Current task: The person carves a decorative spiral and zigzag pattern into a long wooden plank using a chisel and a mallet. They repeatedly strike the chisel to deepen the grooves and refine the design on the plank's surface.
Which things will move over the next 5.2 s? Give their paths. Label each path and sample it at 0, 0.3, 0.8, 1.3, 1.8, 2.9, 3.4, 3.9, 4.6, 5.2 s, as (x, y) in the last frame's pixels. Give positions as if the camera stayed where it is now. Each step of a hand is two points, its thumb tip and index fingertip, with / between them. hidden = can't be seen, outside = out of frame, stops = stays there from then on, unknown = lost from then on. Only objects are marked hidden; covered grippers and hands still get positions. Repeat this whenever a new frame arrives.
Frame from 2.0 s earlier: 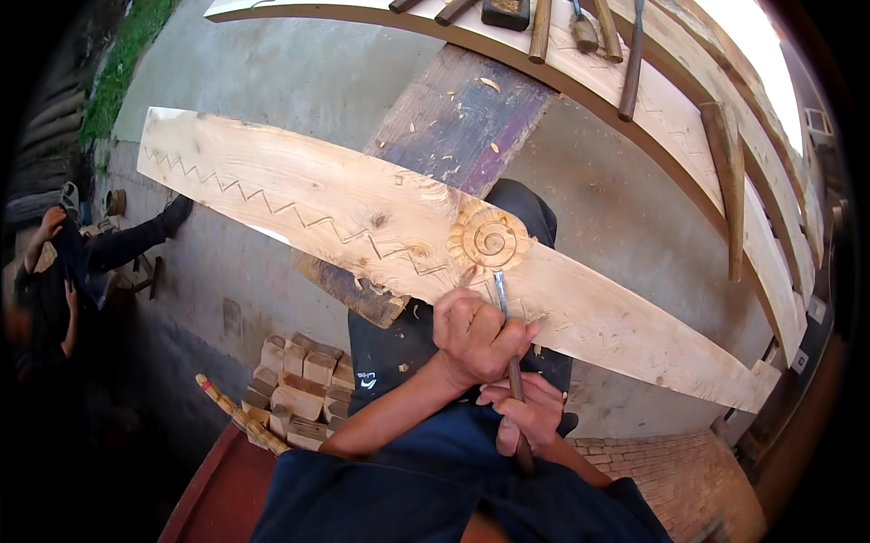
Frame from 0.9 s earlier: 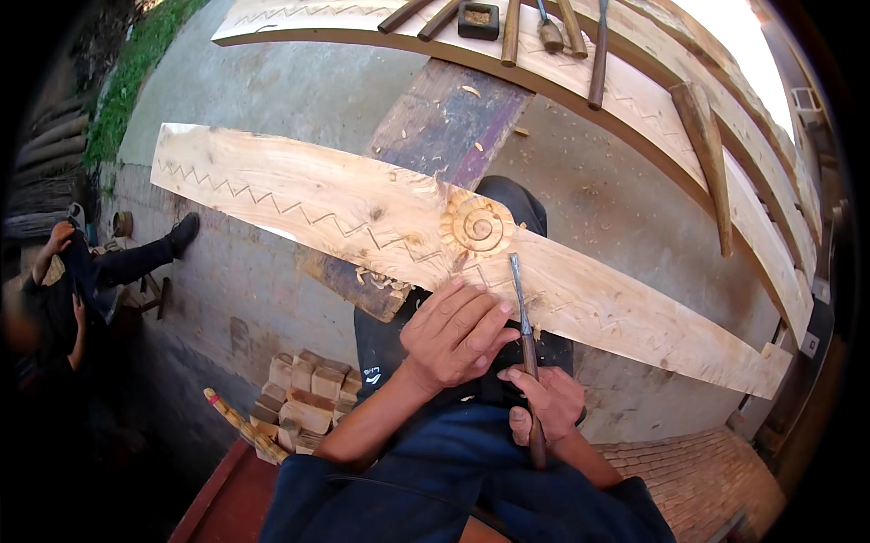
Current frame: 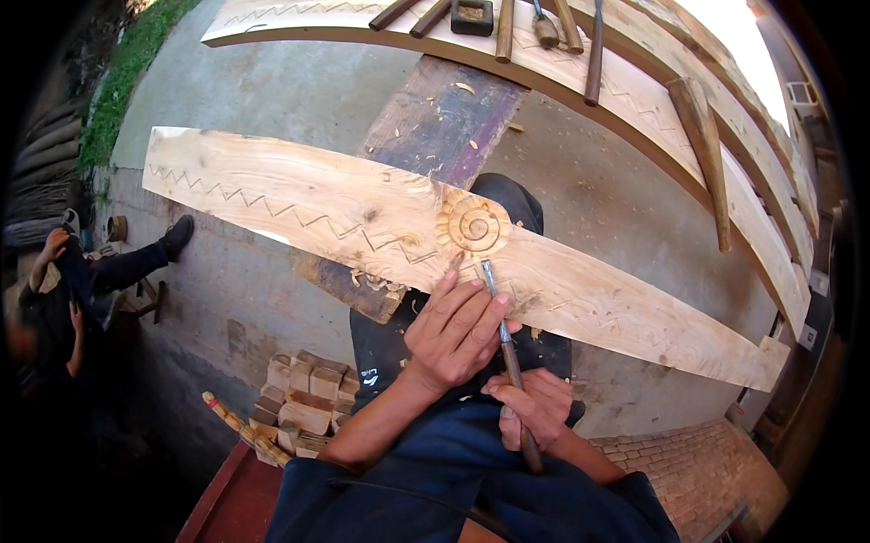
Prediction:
long chisel with dark wooden handle: (511, 364) (513, 357) (505, 357) (503, 357) (552, 362) (586, 267) (498, 374) (481, 371) (479, 368) (479, 360)
left hand: (512, 318)/(506, 295) (511, 309)/(507, 293) (508, 303)/(502, 289) (507, 302)/(499, 291) (483, 296)/(457, 267) (503, 317)/(493, 288) (510, 332)/(504, 304) (476, 318)/(491, 299) (496, 327)/(486, 297) (495, 315)/(484, 289)
right hand: (505, 401)/(500, 387) (505, 398)/(499, 388) (496, 394)/(491, 386) (489, 388)/(486, 384) (562, 442)/(548, 351) (580, 313)/(588, 243) (467, 421)/(484, 379) (438, 424)/(475, 410) (434, 423)/(476, 408) (440, 404)/(477, 398)

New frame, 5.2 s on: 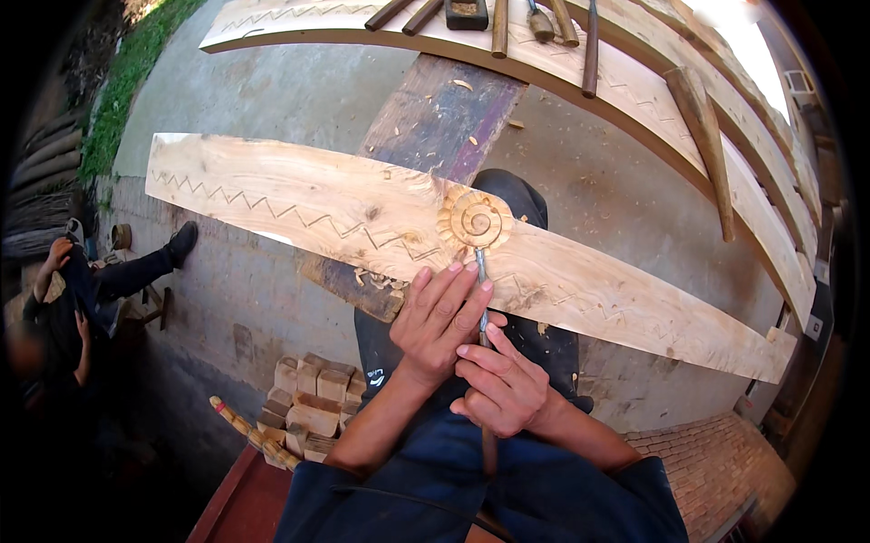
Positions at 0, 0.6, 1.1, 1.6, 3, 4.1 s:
long chisel with dark wooden handle: (485, 356) (499, 361) (490, 363) (515, 362) (489, 362) outside
left hand: (499, 310)/(488, 283) (491, 320)/(499, 292) (485, 321)/(489, 294) (507, 324)/(513, 300) (499, 318)/(483, 293) (486, 279)/(488, 270)
right hand: (446, 401)/(484, 394) (456, 420)/(496, 405) (452, 413)/(488, 402) (472, 421)/(499, 401) (462, 394)/(488, 392) outside

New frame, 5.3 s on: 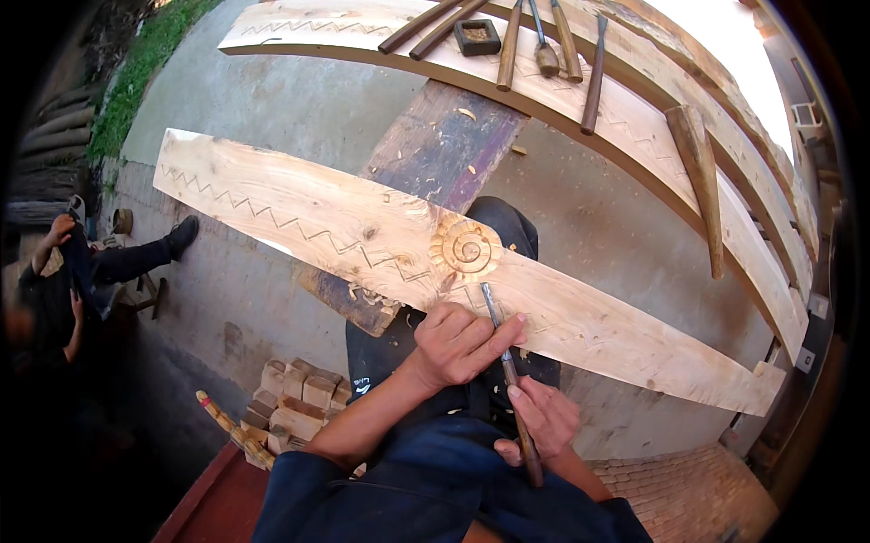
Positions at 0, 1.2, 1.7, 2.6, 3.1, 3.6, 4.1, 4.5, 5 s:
left hand: (517, 334)/(525, 315) (529, 341)/(502, 327) (527, 336)/(494, 333) (532, 327)/(497, 332) (529, 321)/(495, 327) (532, 327)/(499, 328) (528, 325)/(498, 322) (523, 332)/(499, 332) (516, 328)/(490, 331)
right hand: (496, 434)/(513, 388) (494, 418)/(495, 398) (492, 421)/(494, 405) (498, 408)/(497, 405) (500, 404)/(496, 401) (503, 411)/(501, 411) (488, 409)/(488, 400) (491, 433)/(499, 402) (495, 428)/(491, 400)

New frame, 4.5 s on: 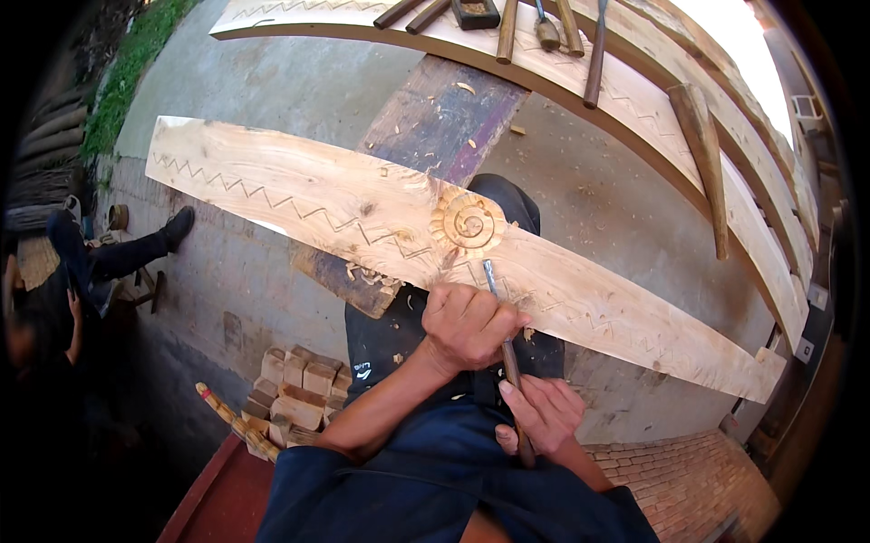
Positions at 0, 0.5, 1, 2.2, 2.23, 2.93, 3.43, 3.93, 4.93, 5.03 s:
long chisel with dark wooden handle: (510, 361) (503, 362) (498, 364) (531, 356) (531, 355) (558, 358) (559, 354) (555, 347) (550, 351) (546, 348)
left hand: (527, 312)/(502, 313) (520, 309)/(493, 312) (517, 308)/(492, 315) (549, 304)/(510, 310) (547, 300)/(512, 305) (573, 340)/(547, 324) (577, 333)/(536, 333) (578, 326)/(535, 330) (570, 319)/(557, 320) (564, 317)/(563, 313)
right hand: (496, 418)/(504, 385) (500, 413)/(496, 383) (495, 408)/(485, 382) (531, 432)/(542, 397) (531, 429)/(542, 395) (553, 430)/(563, 391) (579, 413)/(590, 381) (577, 398)/(581, 377) (569, 399)/(572, 379) (567, 397)/(570, 377)

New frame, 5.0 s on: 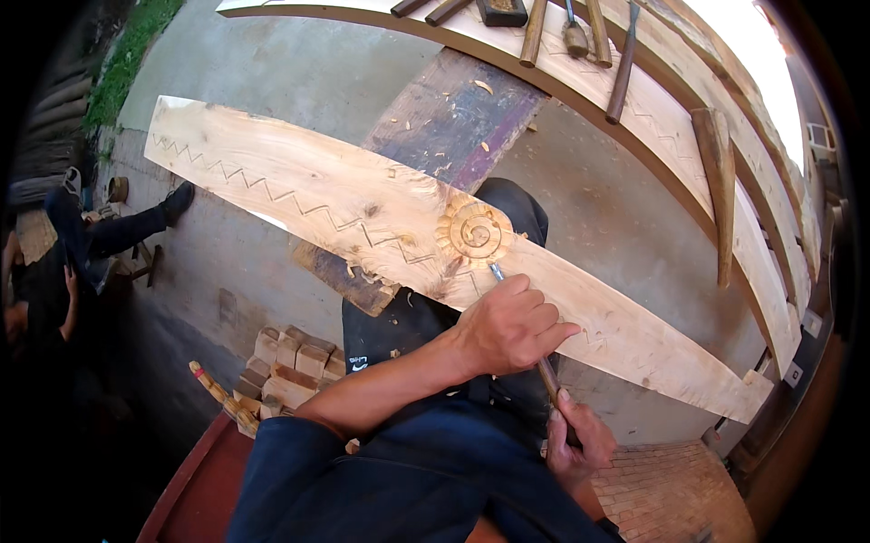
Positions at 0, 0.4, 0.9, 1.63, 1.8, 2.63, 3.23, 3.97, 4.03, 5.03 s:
long chisel with dark wooden handle: (541, 361) (543, 359) (544, 365) (546, 363) (548, 360) (540, 366) (540, 367) (536, 358) (537, 361) (523, 366)
left hand: (561, 332)/(561, 329) (560, 328)/(562, 326) (573, 347)/(544, 345) (573, 338)/(556, 337) (574, 334)/(568, 331) (567, 344)/(560, 339) (561, 342)/(566, 335) (552, 329)/(567, 323) (558, 335)/(571, 329) (516, 320)/(519, 301)
right hand: (556, 409)/(561, 392) (555, 403)/(562, 385) (553, 412)/(561, 399) (558, 413)/(566, 395) (562, 411)/(569, 394) (550, 415)/(558, 395) (552, 417)/(559, 397) (544, 402)/(552, 383) (544, 407)/(552, 390) (530, 422)/(540, 401)

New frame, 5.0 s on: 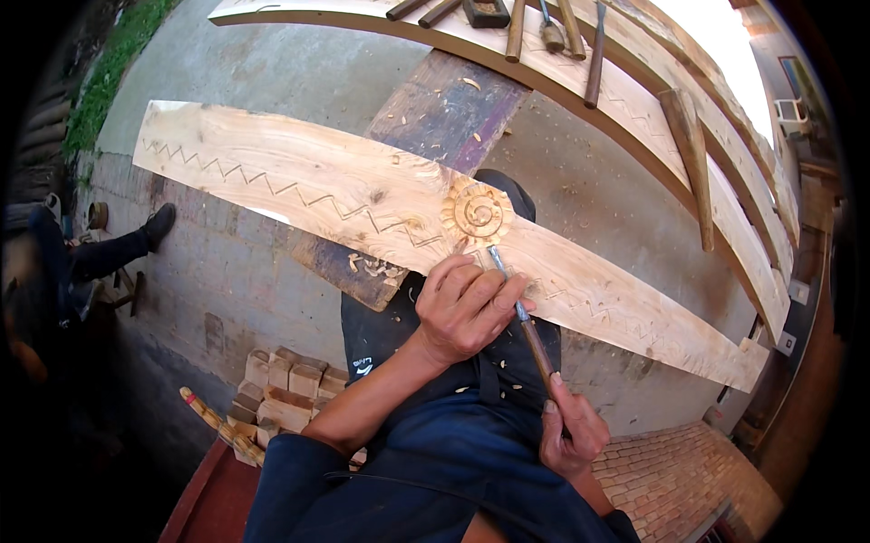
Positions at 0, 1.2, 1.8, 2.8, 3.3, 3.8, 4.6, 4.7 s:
long chisel with dark wooden handle: (534, 342) (599, 250) (505, 316) (557, 231) (594, 65) (598, 50) (612, 207) (611, 206)
left hand: (520, 298)/(523, 277) (474, 297)/(475, 279) (488, 319)/(486, 308) (479, 315)/(475, 310) (479, 310)/(476, 301) (484, 325)/(482, 315) (575, 353)/(582, 330) (569, 342)/(571, 322)
right hand: (548, 400)/(556, 375) (603, 293)/(614, 269) (533, 347)/(534, 325) (588, 282)/(596, 256) (630, 106)/(627, 82) (642, 104)/(640, 80) (627, 262)/(630, 243) (625, 258)/(627, 239)

